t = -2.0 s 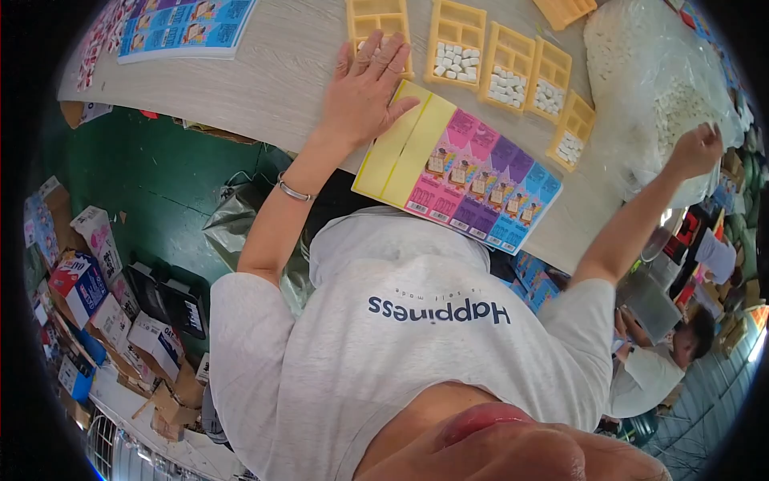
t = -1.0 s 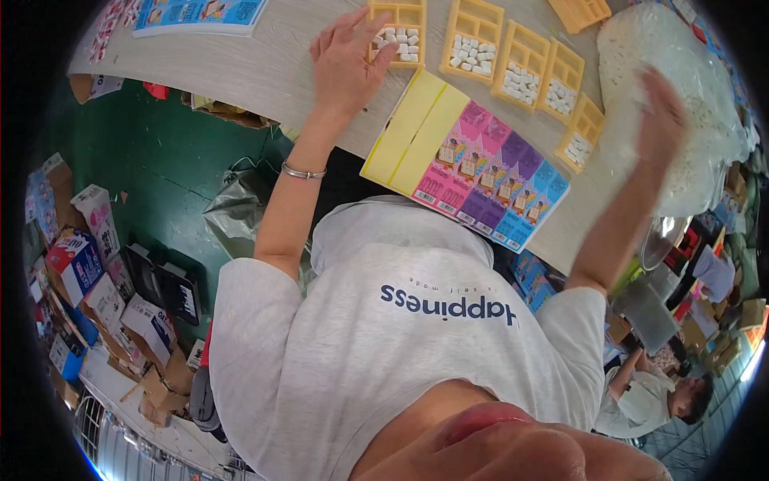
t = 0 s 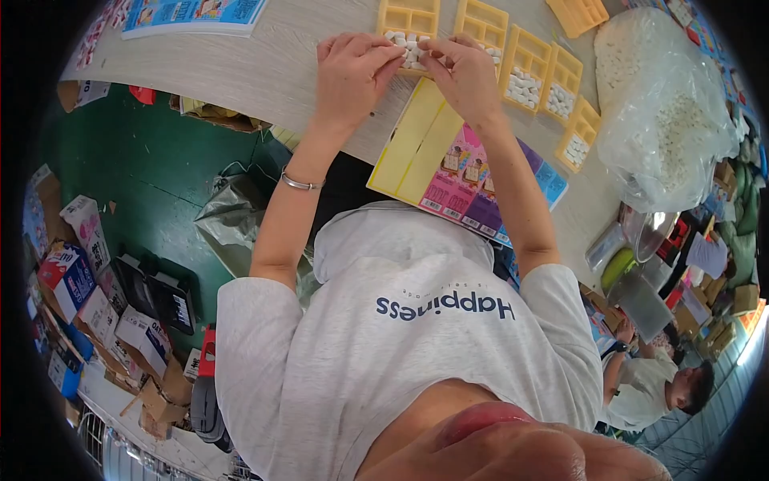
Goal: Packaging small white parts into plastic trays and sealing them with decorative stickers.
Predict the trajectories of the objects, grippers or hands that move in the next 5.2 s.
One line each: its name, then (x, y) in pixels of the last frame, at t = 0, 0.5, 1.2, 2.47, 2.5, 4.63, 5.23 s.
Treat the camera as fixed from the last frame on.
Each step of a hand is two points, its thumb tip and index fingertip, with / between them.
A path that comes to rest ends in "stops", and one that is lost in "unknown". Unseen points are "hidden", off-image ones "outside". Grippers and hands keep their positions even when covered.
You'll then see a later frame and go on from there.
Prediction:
bunch of yellow-green plastic spoons: hidden hidden hidden hidden hidden (614, 262) (599, 175)
left hand: (399, 60)/(400, 46) (399, 62)/(396, 50) (424, 93)/(421, 36) (489, 116)/(493, 52) (492, 116)/(497, 52) (544, 160)/(565, 134) (541, 166)/(560, 138)
right hand: (420, 60)/(420, 43) (430, 55)/(432, 42) (432, 48)/(433, 39) (621, 113)/(633, 98) (590, 97)/(602, 78) (611, 264)/(606, 267) (605, 182)/(597, 170)

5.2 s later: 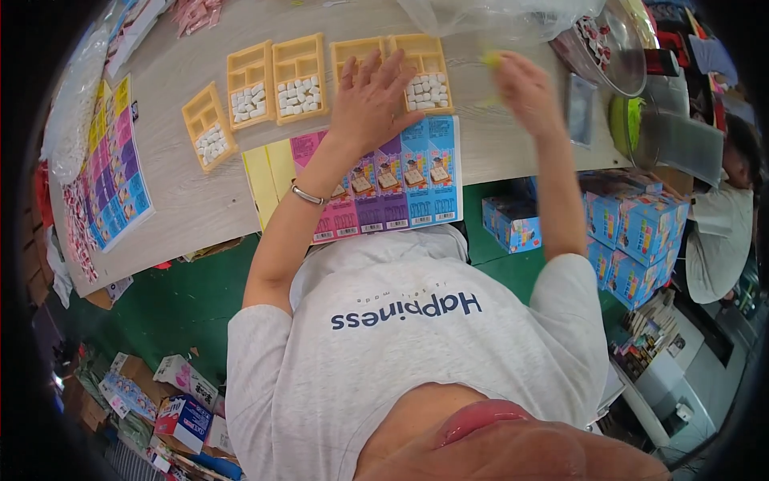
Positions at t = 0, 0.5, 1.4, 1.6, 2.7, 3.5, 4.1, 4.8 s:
bunch of yellow-green plastic spoons: (491, 60) (412, 42) (421, 35) (394, 69) (257, 56) (274, 53) (210, 89) hidden
left hand: (420, 110)/(412, 68) (409, 92)/(408, 91) (413, 44)/(409, 39) (386, 72)/(384, 73) (256, 77)/(242, 58) (227, 130)/(196, 105) (233, 125)/(184, 110) (202, 167)/(204, 111)
right hand: (503, 61)/(487, 56) (421, 41)/(410, 46) (429, 40)/(419, 41) (402, 68)/(396, 69) (262, 55)/(271, 44) (270, 47)/(278, 32) (214, 89)/(218, 77) (237, 10)/(239, 13)

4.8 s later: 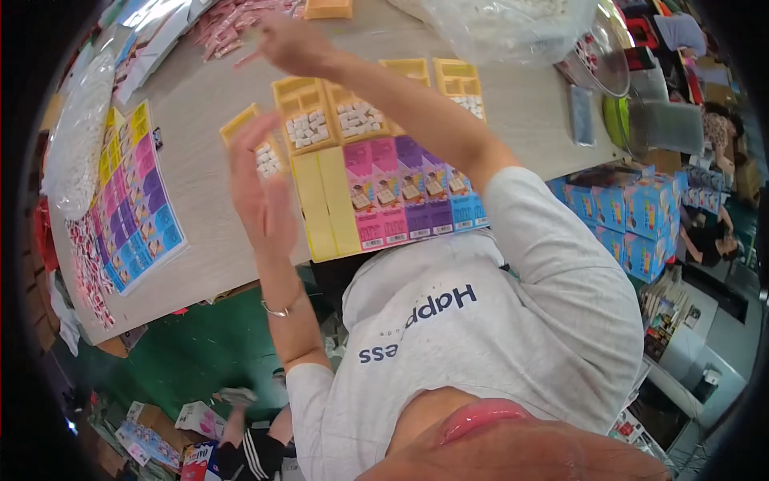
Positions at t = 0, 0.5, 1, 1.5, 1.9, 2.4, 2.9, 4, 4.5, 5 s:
small pink packet: (248, 59) (427, 187) (395, 180) (381, 178) (275, 99) (267, 52) (288, 37) (236, 132) stops
small pink packet: hidden hidden hidden hidden hidden hidden hidden (262, 10) (278, 83) (275, 87)
left hand: (286, 169)/(275, 120) (610, 366)/(628, 388) (459, 202)/(469, 197) (385, 184)/(375, 180) (291, 107)/(289, 96) (268, 50)/(270, 43) (290, 35)/(288, 35) (237, 127)/(231, 119) (274, 135)/(241, 111) (322, 105)/(290, 81)
right hand: (266, 40)/(267, 43) (457, 65)/(450, 64) (457, 60)/(453, 54) (464, 60)/(464, 56) (647, 87)/(646, 96) (645, 106)/(648, 113) (553, 10)/outside (276, 8)/(279, 5) (294, 77)/(304, 69) (307, 20)/(311, 18)

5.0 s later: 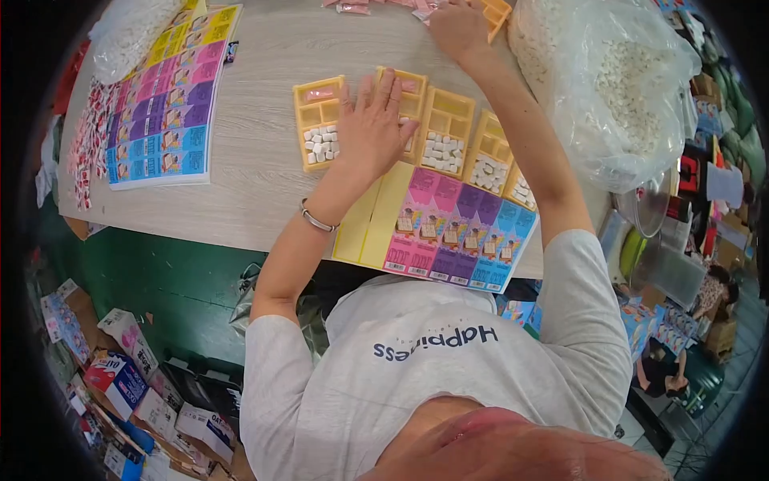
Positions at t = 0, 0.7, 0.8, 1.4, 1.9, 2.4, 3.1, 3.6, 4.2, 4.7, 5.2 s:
small pink packet: (430, 12) (458, 108) (457, 106) hidden hidden hidden (445, 106) stops
left hand: (413, 119)/(396, 78) (433, 119)/(423, 91) (442, 124)/(441, 103) (445, 127)/(438, 107) (454, 133)/(446, 100) (458, 140)/(441, 105) (492, 159)/(500, 131) (504, 154)/(494, 110) (510, 163)/(510, 118) (519, 180)/(531, 138) (516, 228)/(523, 185)
right hand: (438, 28)/(442, 29) (462, 99)/(465, 95) (453, 111)/(456, 104) (416, 5)/(423, 4) (505, 125)/(506, 119) (458, 40)/(460, 38) outside/(440, 3) outside (538, 141)/(538, 135) (637, 131)/(640, 128) (677, 204)/(680, 203)

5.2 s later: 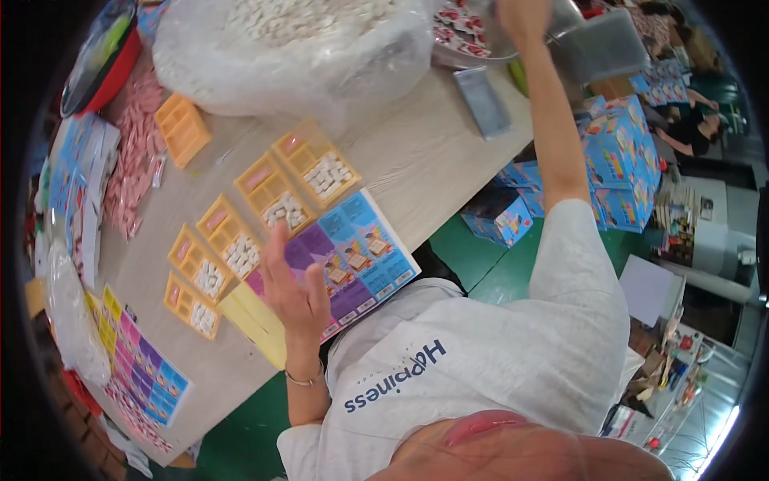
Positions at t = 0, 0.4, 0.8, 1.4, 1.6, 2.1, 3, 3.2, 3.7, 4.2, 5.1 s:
strawberry print sachet: hidden hidden hidden hidden hidden (386, 219) (353, 284) (361, 304) (312, 259) (260, 174) (254, 181)
strawberry print sachet: hidden hidden hidden hidden hidden hidden (348, 256) (354, 276) (324, 207) (305, 136) (294, 147)
left hand: (320, 258)/(282, 227) (339, 266)/(320, 240) (345, 260)/(331, 236) (334, 268)/(323, 248) (334, 266)/(323, 249) (351, 226)/(351, 211) (337, 275)/(348, 274) (343, 289)/(352, 290) (298, 250)/(304, 245) (249, 172)/(247, 174) unknown
right hand: outside (458, 22)/(459, 23) (475, 21)/(475, 20) (459, 25)/(452, 9) (457, 36)/(448, 27) (388, 212)/(386, 199) (346, 232)/(354, 218) (349, 255)/(358, 238) (325, 207)/(320, 204) (314, 121)/(321, 123) (465, 20)/(470, 15)

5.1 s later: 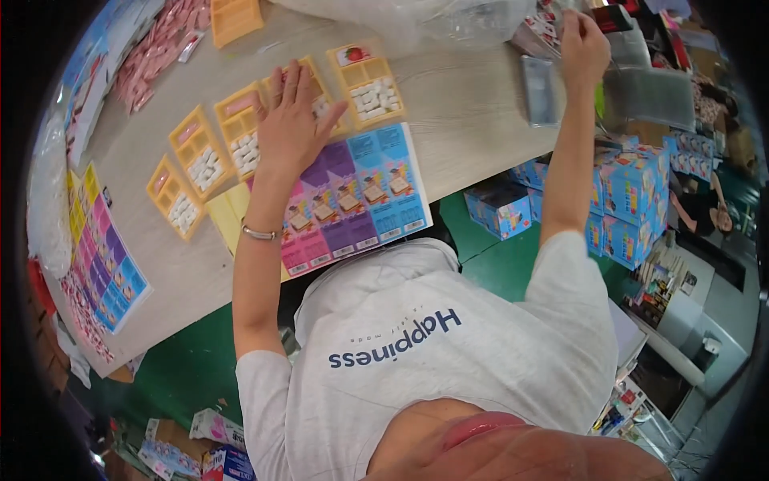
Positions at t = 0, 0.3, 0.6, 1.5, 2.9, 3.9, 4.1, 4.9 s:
strawberry print sachet: hidden hidden hidden (332, 84) (211, 103) (194, 118) (198, 127) hidden
right hand: (560, 17)/(564, 16) (536, 35)/(534, 22) (559, 23)/(559, 17) (326, 89)/(317, 97) (192, 105)/(190, 115) (194, 120)/(192, 114) (205, 128)/(203, 122) (369, 225)/(356, 181)

